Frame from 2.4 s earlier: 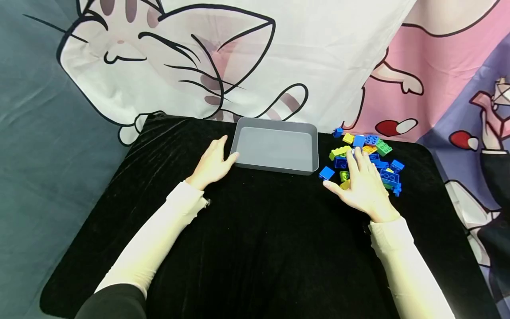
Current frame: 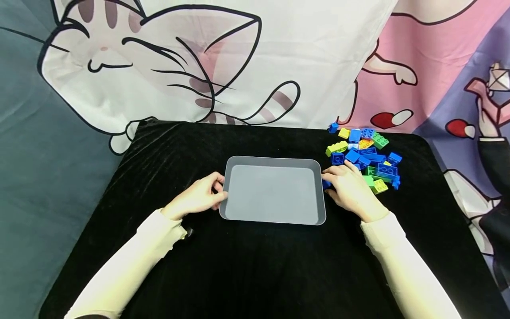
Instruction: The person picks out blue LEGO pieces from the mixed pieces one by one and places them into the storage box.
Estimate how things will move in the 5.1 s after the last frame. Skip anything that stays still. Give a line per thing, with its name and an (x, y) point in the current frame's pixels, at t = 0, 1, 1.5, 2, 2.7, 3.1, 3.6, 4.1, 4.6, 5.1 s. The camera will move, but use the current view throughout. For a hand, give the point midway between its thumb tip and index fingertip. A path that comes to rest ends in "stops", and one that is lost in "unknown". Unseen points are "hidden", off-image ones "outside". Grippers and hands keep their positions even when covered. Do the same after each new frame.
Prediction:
gray plastic storage tray: (273, 191) (281, 204) (283, 204) (279, 203) stops
small blue brick: (327, 183) (341, 171) (337, 171) (320, 180) (289, 204) (285, 210) (279, 211) stops
left hand: (225, 190) (235, 189) (251, 181) (244, 199) (248, 184) stops
right hand: (325, 185) (337, 171) (333, 172) (313, 180) (286, 207) (280, 211) (288, 204) (335, 191) (360, 196) (359, 201)

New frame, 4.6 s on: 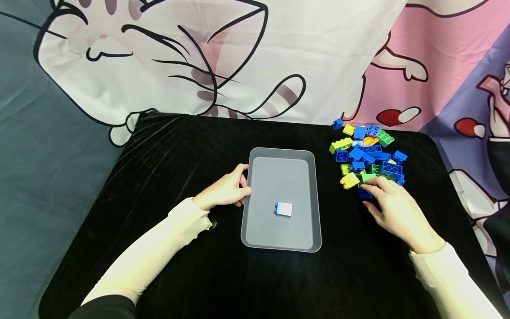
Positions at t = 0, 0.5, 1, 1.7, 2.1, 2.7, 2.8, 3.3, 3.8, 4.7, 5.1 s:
square blue brick: (365, 193) (363, 199) (350, 194) (299, 204) (285, 219) (281, 225) (281, 226) (268, 224) stops
right hand: (364, 195) (363, 200) (346, 196) (294, 207) (280, 222) (275, 228) (274, 229) (280, 217) (318, 179) (355, 166) (357, 167)

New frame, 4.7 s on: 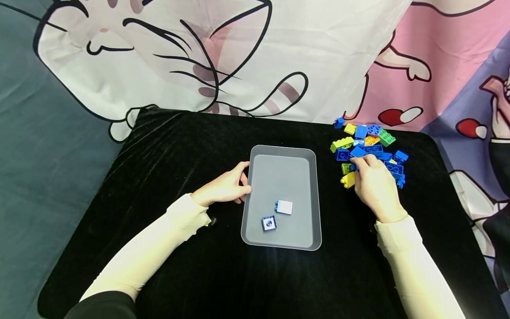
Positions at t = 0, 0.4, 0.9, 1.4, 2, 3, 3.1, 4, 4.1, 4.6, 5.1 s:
square blue brick: (355, 167) (355, 167) (356, 164) (322, 185) (295, 214) (279, 236) stops
long blue brick: (394, 169) (394, 169) (394, 169) (394, 169) (394, 169) (394, 169) (394, 169) (394, 169) (388, 169) (390, 169) (355, 173)
right hand: (357, 165) (359, 166) (360, 163) (324, 186) (297, 218) (308, 205) (316, 200) (382, 170) (386, 170) (391, 168) (354, 172)

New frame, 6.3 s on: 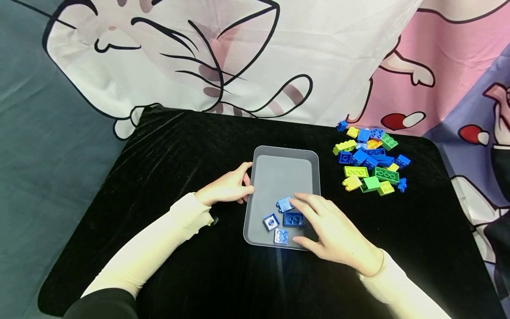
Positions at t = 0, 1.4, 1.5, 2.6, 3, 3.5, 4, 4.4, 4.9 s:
small blue brick: (345, 158) (345, 158) (345, 156) (334, 167) (318, 181) (306, 194) (303, 199) (297, 184) (297, 184)
right hand: (293, 221) (342, 153) (343, 152) (330, 169) (315, 184) (302, 198) (299, 203) (299, 202) (341, 185)

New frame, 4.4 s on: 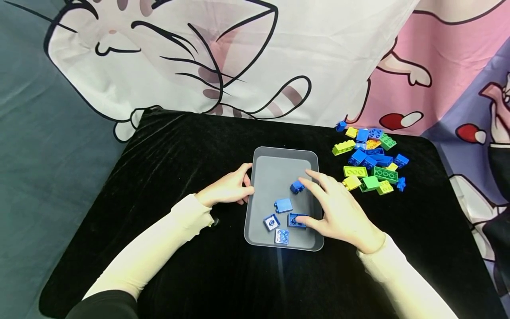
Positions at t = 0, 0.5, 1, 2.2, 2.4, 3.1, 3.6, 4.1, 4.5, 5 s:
small narrow blue brick: (401, 183) (401, 183) hidden (399, 192) (388, 190) (330, 194) (312, 196) (307, 206) stops
right hand: (299, 202) (341, 185) (384, 176) (395, 192) (384, 193) (327, 196) (305, 198) (311, 189) (322, 175) (345, 156)

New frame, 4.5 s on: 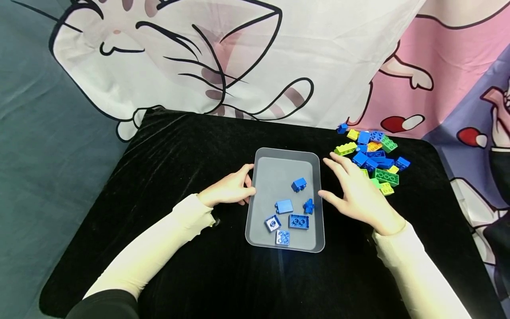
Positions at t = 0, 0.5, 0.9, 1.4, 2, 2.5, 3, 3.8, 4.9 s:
chunky blue brick: (359, 159) (359, 159) (358, 160) (358, 159) (337, 165) (314, 182) (305, 195) (302, 202) (302, 202)
right hand: (324, 177) (346, 158) (356, 159) (357, 158) (338, 165) (313, 183) (301, 196) (299, 197) (365, 159)

